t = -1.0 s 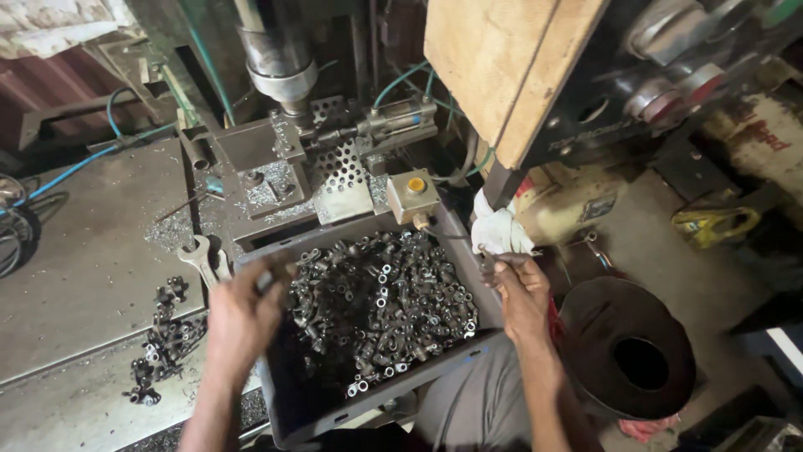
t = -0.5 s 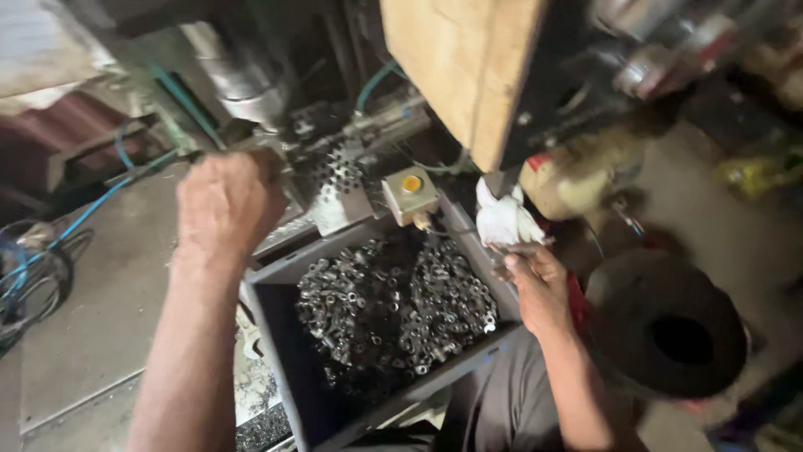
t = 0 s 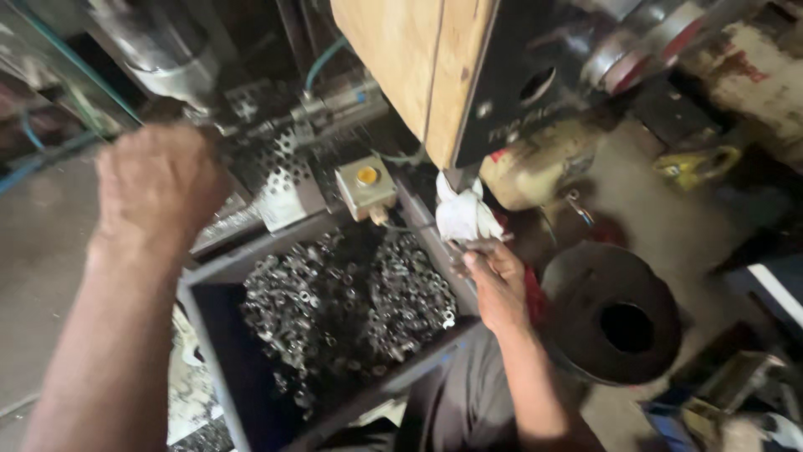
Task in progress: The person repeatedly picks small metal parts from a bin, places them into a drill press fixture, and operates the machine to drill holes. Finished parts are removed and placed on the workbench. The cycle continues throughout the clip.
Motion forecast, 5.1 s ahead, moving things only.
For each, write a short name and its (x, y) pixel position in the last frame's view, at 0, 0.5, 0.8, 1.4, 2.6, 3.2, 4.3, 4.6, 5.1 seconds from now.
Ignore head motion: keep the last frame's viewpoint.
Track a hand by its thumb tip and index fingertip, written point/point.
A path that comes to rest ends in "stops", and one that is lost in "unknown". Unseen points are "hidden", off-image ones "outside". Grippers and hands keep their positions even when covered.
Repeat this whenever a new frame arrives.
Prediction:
thin metal pick tool with dark handle: hidden hidden (198, 268) (253, 335) (259, 329) (212, 352) (88, 395) (104, 401) (101, 401)
small dark metal part: (460, 260) (457, 257) (453, 254) (266, 147) (221, 125) stops
left hand: (189, 153)/(187, 177) (201, 150)/(193, 148) (219, 260)/(226, 249) (259, 332)/(255, 307) (260, 333)/(260, 304) (221, 340)/(212, 318) (125, 388)/(111, 388) stops
right hand: (469, 256)/(469, 247) (464, 256)/(463, 248) (461, 248)/(461, 240) (283, 145)/(284, 143) (365, 175)/(369, 158) (355, 360)/(335, 330) (411, 304)/(431, 251) (403, 313)/(434, 260) (398, 313)/(430, 260)

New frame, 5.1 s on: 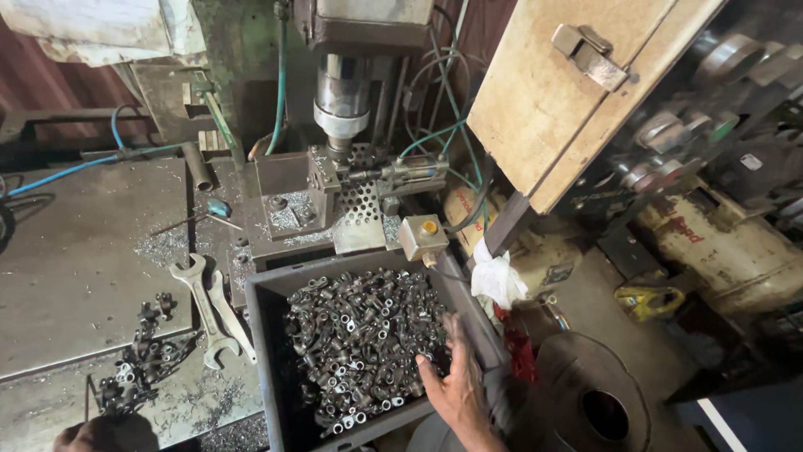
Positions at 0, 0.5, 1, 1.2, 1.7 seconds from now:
thin metal pick tool with dark handle: (88, 402) (128, 421) (310, 395) (321, 356) (286, 290)
small dark metal part: hidden hidden (360, 385) (393, 360) (473, 309)
left hand: (123, 394)/(105, 390) (147, 396)/(133, 387) (340, 380)/(335, 370) (317, 389)/(319, 367) (281, 302)/(281, 296)
right hand: (421, 358)/(459, 315) (400, 368)/(417, 326) (358, 396)/(356, 374) (392, 372)/(390, 351) (472, 318)/(476, 311)

